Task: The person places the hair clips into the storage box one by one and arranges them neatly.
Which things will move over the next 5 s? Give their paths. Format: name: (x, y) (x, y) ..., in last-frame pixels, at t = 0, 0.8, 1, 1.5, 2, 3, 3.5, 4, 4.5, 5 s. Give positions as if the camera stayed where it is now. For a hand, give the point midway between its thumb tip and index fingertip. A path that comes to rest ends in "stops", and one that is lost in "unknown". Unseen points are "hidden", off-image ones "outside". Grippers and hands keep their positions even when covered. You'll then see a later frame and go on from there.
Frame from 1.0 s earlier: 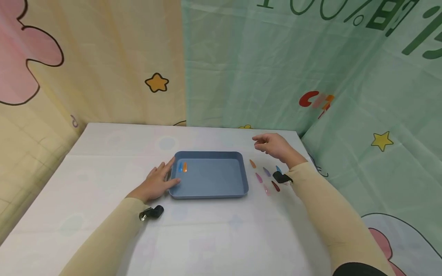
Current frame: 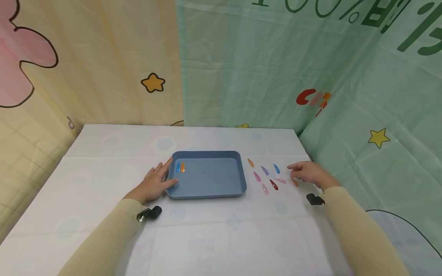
orange hair clip: (295, 182) (293, 182) (294, 182) (293, 181) (293, 181) (290, 169) (277, 159) (262, 154) (247, 152) (232, 151)
right hand: (289, 172) (294, 183) (294, 183) (292, 183) (293, 182) (289, 169) (276, 158) (260, 154) (245, 150) (231, 150)

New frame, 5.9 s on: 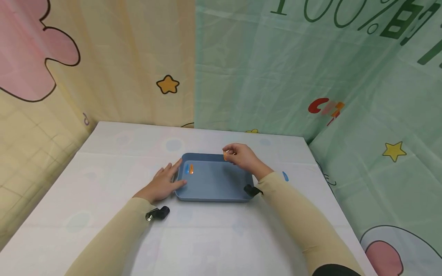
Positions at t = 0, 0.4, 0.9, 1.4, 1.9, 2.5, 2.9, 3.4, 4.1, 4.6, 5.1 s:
orange hair clip: (225, 155) (219, 156) (214, 157) (209, 161) (204, 163) (202, 164) (200, 164) (198, 166) stops
right hand: (222, 153) (217, 154) (212, 155) (206, 159) (202, 161) (199, 163) (197, 163) (194, 165) (193, 167) stops

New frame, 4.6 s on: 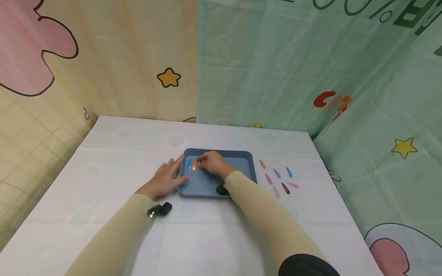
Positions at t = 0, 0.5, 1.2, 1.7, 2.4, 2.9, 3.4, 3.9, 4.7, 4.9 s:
right hand: (196, 164) (196, 165) (195, 165) (195, 165) (194, 165) (197, 160) (214, 146) (236, 142) (267, 149) (273, 151)

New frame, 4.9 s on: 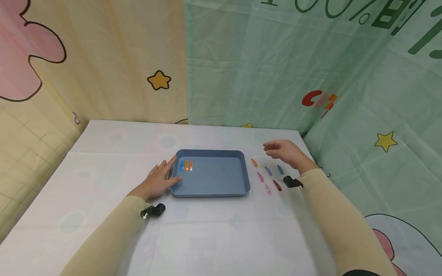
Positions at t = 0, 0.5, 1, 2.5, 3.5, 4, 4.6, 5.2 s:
light pink hair clip: (285, 182) (285, 182) (285, 182) (284, 182) (285, 182) (285, 181) (287, 177) (287, 168)
right hand: (264, 150) (275, 159) (282, 169) (286, 182) (286, 183) (286, 183) (289, 176) (286, 166)

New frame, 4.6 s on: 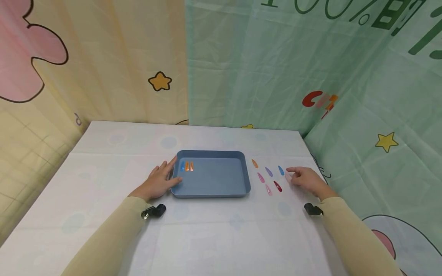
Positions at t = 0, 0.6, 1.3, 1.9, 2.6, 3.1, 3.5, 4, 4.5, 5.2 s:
light pink hair clip: (288, 177) (287, 168) (281, 158) (272, 155) (261, 151) (249, 149) (238, 149) (227, 150) (216, 152) (206, 154)
right hand: (289, 176) (287, 166) (278, 156) (270, 151) (258, 147) (245, 145) (235, 145) (224, 147) (213, 150) (204, 152)

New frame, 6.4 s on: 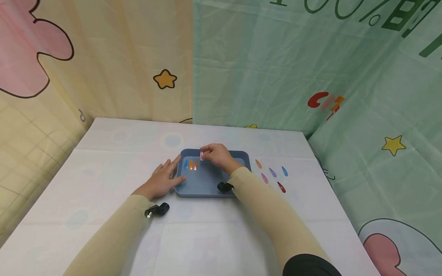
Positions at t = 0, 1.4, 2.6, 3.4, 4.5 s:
light pink hair clip: (202, 156) (199, 164) stops
right hand: (198, 154) (196, 162) stops

